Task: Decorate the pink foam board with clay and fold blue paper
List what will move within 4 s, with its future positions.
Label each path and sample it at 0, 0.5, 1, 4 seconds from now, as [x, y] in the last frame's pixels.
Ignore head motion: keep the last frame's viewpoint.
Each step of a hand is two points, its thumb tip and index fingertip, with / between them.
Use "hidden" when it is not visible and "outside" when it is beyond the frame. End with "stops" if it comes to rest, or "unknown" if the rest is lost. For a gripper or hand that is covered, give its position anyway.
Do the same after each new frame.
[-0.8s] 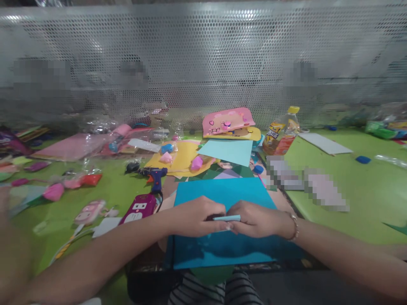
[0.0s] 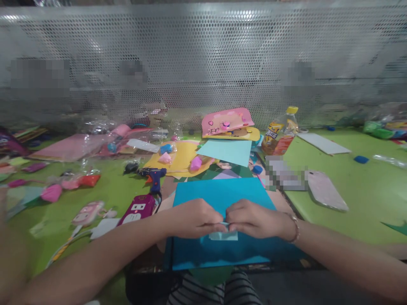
small folded light blue paper: [225, 233] [225, 222] [222, 237] [228, 173]
left hand: [227, 233]/[206, 231] [228, 225]/[216, 235] [231, 235]/[215, 251] unknown
right hand: [234, 232]/[234, 236] [227, 237]/[230, 235] [230, 249]/[227, 253] [233, 192]/[228, 183]

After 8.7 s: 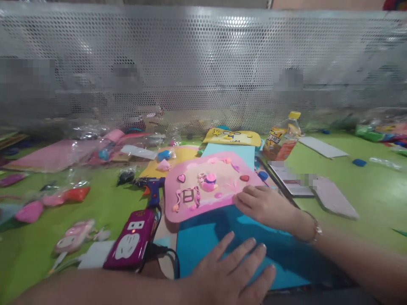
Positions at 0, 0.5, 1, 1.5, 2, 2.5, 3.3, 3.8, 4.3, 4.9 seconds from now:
decorated pink foam board: [211, 184] [212, 191] [213, 197] stops
left hand: [253, 296]/[267, 268] [251, 289]/[242, 236] [250, 290]/[245, 239] [254, 302]/[247, 243] [234, 266]/[246, 243] [235, 266]/[246, 242] [242, 280]/[248, 244] [252, 304]/[249, 244] stops
right hand: [245, 202]/[241, 202] [244, 221]/[239, 218] unknown

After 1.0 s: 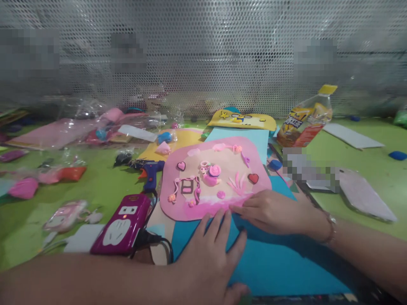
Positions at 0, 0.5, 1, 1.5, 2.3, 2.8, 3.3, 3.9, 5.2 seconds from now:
left hand: [250, 290]/[247, 233] [253, 301]/[249, 237] [233, 260]/[248, 237] [233, 260]/[249, 236] [240, 275]/[251, 238] [249, 303]/[251, 238] [253, 304]/[250, 239] [249, 303]/[251, 240] outside/[251, 241]

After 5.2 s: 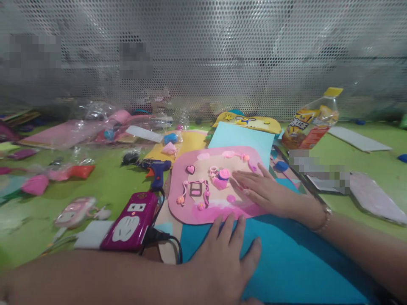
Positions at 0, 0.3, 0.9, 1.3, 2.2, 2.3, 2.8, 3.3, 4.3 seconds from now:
left hand: outside/[261, 242] outside/[260, 241] outside/[262, 241] outside/[260, 240] outside/[260, 241] outside/[261, 241] outside/[260, 241] outside/[260, 240] outside/[252, 232]
right hand: [244, 192]/[231, 178] [244, 189]/[233, 176] [244, 191]/[232, 180] [242, 186]/[234, 172] [240, 194]/[228, 185] [241, 192]/[228, 184] [254, 204]/[251, 206] [255, 225]/[244, 222] [258, 204]/[249, 204]

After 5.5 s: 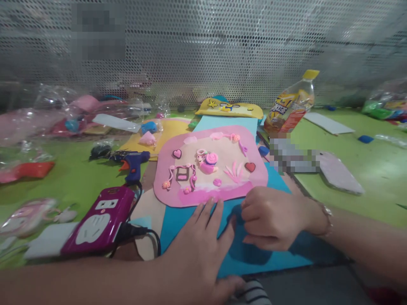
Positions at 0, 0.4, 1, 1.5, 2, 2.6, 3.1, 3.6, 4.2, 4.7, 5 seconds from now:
thin pink clay sculpting tool: hidden hidden hidden hidden hidden hidden [259, 132] [253, 156] [243, 172] [242, 179] [243, 185]
right hand: [243, 243]/[261, 236] [243, 245]/[258, 239] [236, 229]/[247, 224] [237, 227]/[245, 227] [245, 196]/[260, 199] [264, 158]/[272, 161] [259, 147]/[262, 149] [247, 161]/[249, 168] [240, 180]/[243, 183] [237, 185]/[227, 187] [236, 187]/[231, 188]

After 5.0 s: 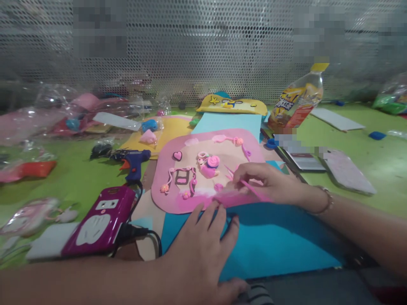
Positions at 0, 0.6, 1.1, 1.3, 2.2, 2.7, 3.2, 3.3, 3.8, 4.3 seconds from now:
thin pink clay sculpting tool: [247, 185] [244, 175] [245, 175] [243, 176] [245, 176] [244, 185] [246, 180] [246, 182] [246, 189] [245, 191]
right hand: [239, 187]/[234, 188] [233, 175]/[230, 186] [232, 178]/[229, 187] [231, 180]/[228, 186] [234, 181]/[230, 189] [235, 188]/[229, 192] [236, 183]/[232, 190] [236, 185]/[234, 192] [241, 189]/[232, 197] [239, 192]/[231, 200]

